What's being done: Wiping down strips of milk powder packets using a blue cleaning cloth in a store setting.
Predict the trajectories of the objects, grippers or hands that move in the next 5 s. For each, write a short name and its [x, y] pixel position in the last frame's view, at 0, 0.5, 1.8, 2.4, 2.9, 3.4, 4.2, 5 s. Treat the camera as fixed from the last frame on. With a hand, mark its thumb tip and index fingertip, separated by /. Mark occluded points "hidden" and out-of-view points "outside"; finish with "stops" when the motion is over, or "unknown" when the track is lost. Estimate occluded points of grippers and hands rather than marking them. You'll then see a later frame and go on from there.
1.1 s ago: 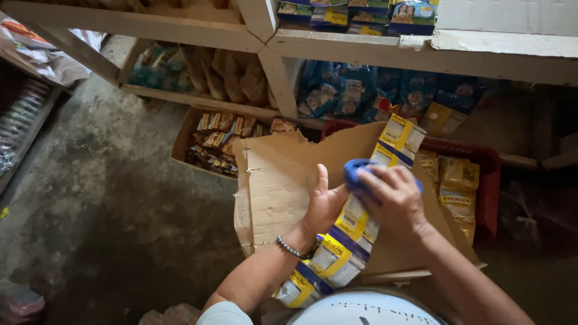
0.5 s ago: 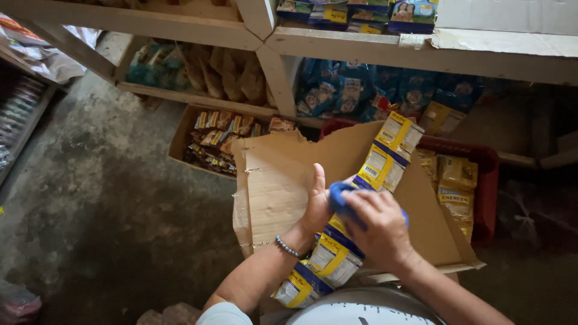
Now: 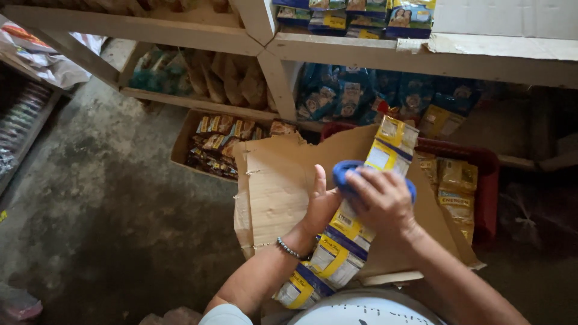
strip of yellow and blue milk powder packets: [353, 221] [358, 211] [353, 217] [359, 208] [361, 215] [355, 216] [350, 250] [367, 217]
blue cleaning cloth: [361, 179] [381, 170] [367, 174] [345, 199] [385, 163] [412, 255] [366, 308] [436, 202]
left hand: [317, 174]/[357, 173] [355, 194]/[367, 168] [323, 167]/[366, 178] [321, 165]/[367, 174] [365, 201]/[371, 171] [354, 195]/[366, 171] [327, 160]/[353, 167] [342, 182]/[373, 201]
right hand: [346, 191]/[344, 174] [375, 178]/[381, 158] [359, 187]/[359, 165] [338, 216]/[328, 198] [379, 171]/[380, 153] [417, 252]/[385, 223] [389, 324]/[346, 285] [425, 196]/[395, 178]

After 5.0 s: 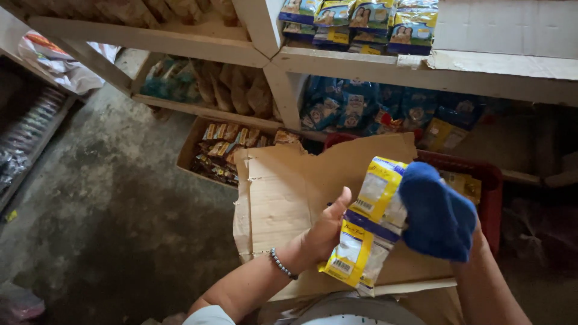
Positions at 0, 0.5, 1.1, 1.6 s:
strip of yellow and blue milk powder packets: [368, 226] [370, 242] [375, 237] [377, 244]
blue cleaning cloth: [436, 213] [438, 235] [462, 228] [404, 189]
left hand: [345, 191]/[375, 211] [338, 195]/[372, 211] [348, 189]/[400, 204] [371, 187]/[395, 199]
right hand: [425, 206]/[397, 188] [428, 215]/[406, 205] [470, 210]/[465, 193] [398, 202]/[407, 180]

